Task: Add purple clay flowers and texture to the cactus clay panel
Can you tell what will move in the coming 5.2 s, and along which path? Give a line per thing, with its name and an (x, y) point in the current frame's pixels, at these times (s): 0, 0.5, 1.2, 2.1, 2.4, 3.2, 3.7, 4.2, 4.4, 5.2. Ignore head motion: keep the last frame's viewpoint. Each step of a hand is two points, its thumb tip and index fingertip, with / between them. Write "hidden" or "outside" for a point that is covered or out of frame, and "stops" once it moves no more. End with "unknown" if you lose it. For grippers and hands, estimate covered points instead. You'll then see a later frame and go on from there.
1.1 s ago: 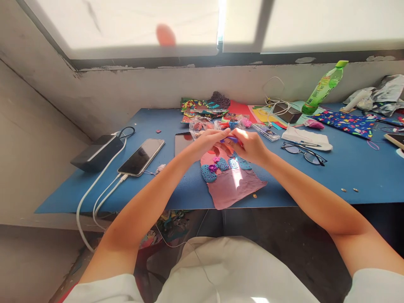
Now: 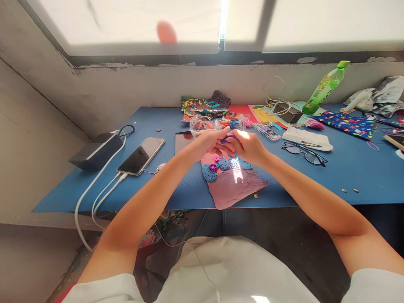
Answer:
purple clay piece: (229, 140) (232, 134) (234, 133) (231, 134) (230, 135) (232, 137) (227, 132) (227, 133) (230, 137) (233, 136)
left hand: (231, 127)/(230, 141) (229, 121)/(239, 135) (232, 120)/(237, 137) (231, 118)/(240, 142) (231, 117)/(239, 142) (229, 123)/(240, 142) (220, 119)/(228, 131) (228, 126)/(227, 136) (232, 128)/(229, 141) (245, 136)/(233, 148)
right hand: (227, 138)/(227, 141) (219, 147)/(226, 132) (226, 136)/(225, 134) (233, 132)/(230, 142) (224, 138)/(224, 140) (226, 138)/(227, 142) (236, 141)/(227, 123) (228, 143)/(222, 126) (228, 141)/(222, 129) (231, 143)/(234, 142)

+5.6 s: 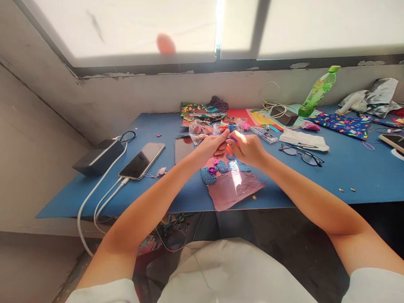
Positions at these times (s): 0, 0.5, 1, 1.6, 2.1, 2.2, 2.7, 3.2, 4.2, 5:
left hand: (232, 128)/(218, 146) (227, 131)/(228, 139) (233, 134)/(224, 146) (235, 132)/(233, 142) (232, 130)/(222, 144) (230, 129)/(222, 143) (228, 131)/(217, 144) (234, 131)/(226, 142) (234, 129)/(218, 142) (232, 144)/(226, 145)
right hand: (225, 141)/(227, 142) (224, 142)/(224, 139) (233, 136)/(231, 137) (232, 136)/(231, 143) (228, 140)/(224, 138) (227, 140)/(224, 141) (229, 136)/(230, 140) (230, 136)/(230, 142) (229, 137)/(228, 137) (228, 131)/(226, 143)

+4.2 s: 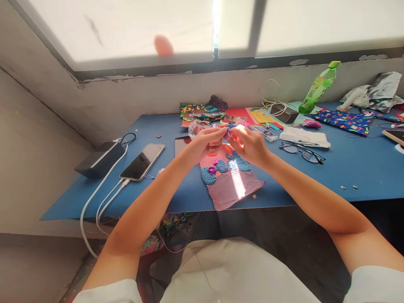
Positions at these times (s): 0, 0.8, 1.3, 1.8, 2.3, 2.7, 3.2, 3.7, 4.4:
left hand: (232, 128)/(216, 141) (230, 143)/(225, 144) (228, 144)/(224, 147) (227, 143)/(225, 143) (224, 140)/(220, 149) (226, 143)/(225, 146) (215, 144)/(212, 150) (217, 144)/(217, 152) (216, 140)/(222, 142)
right hand: (228, 137)/(226, 136) (226, 130)/(225, 142) (229, 132)/(227, 137) (228, 133)/(226, 135) (227, 136)/(221, 136) (229, 135)/(225, 137) (222, 138)/(219, 138) (220, 141)/(219, 141) (224, 135)/(223, 119)

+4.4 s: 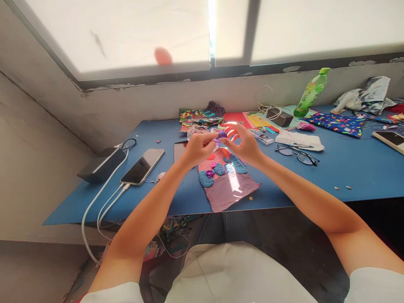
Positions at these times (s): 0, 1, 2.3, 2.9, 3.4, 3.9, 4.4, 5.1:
purple clay piece: (222, 136) hidden hidden hidden (228, 151) (226, 146) (224, 141) (226, 148)
left hand: (213, 145)/(219, 146) (230, 157)/(249, 158) (215, 140)/(203, 143) (213, 137)/(201, 141) (214, 137)/(203, 142) (216, 139)/(207, 145) (220, 139)/(221, 142) (231, 142)/(227, 149)
right hand: (219, 140)/(219, 124) (231, 137)/(241, 150) (233, 151)/(228, 157) (226, 150)/(219, 151) (217, 152)/(229, 157) (222, 144)/(229, 155) (222, 144)/(215, 134) (217, 150)/(215, 142)

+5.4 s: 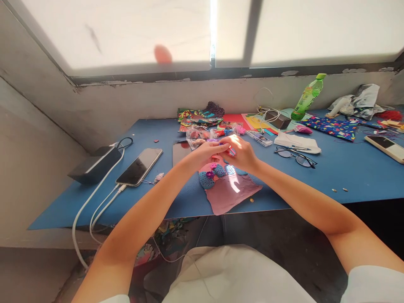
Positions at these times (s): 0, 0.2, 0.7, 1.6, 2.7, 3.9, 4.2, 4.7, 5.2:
purple clay piece: (229, 147) (229, 146) (226, 145) (224, 140) (222, 143) (224, 148) (227, 148) (226, 141) (226, 139)
left hand: (234, 145)/(230, 151) (232, 141)/(228, 148) (231, 146)/(226, 147) (227, 139)/(225, 143) (230, 145)/(228, 147) (228, 145)/(234, 149) (230, 145)/(236, 150) (230, 137)/(231, 143) (229, 136)/(230, 144)
right hand: (220, 148)/(219, 146) (221, 147)/(219, 145) (219, 147)/(217, 144) (223, 143)/(219, 140) (220, 145)/(214, 145) (217, 151)/(212, 150) (218, 150)/(212, 147) (223, 143)/(216, 140) (224, 141)/(218, 139)

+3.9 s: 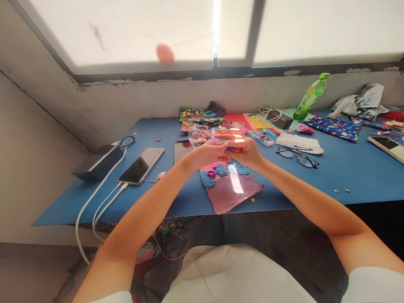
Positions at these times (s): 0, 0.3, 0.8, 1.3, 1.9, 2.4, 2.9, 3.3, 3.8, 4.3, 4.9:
purple clay piece: (226, 147) (229, 148) (228, 140) (228, 138) (228, 139) (226, 140) (223, 142) (222, 142) (225, 140) (227, 140) (229, 140)
left hand: (230, 144)/(236, 149) (233, 144)/(239, 149) (232, 136)/(233, 143) (231, 135)/(232, 143) (233, 137)/(233, 144) (232, 138)/(230, 146) (230, 140)/(226, 146) (232, 144)/(226, 147) (223, 140)/(226, 144) (232, 134)/(234, 146) (231, 134)/(231, 142)
right hand: (219, 150)/(214, 149) (221, 149)/(214, 146) (225, 142)/(218, 139) (226, 141)/(220, 138) (226, 142)/(218, 140) (224, 144)/(217, 136) (222, 148)/(216, 139) (222, 150)/(214, 139) (223, 144)/(219, 138) (229, 144)/(219, 139) (225, 142)/(220, 132)

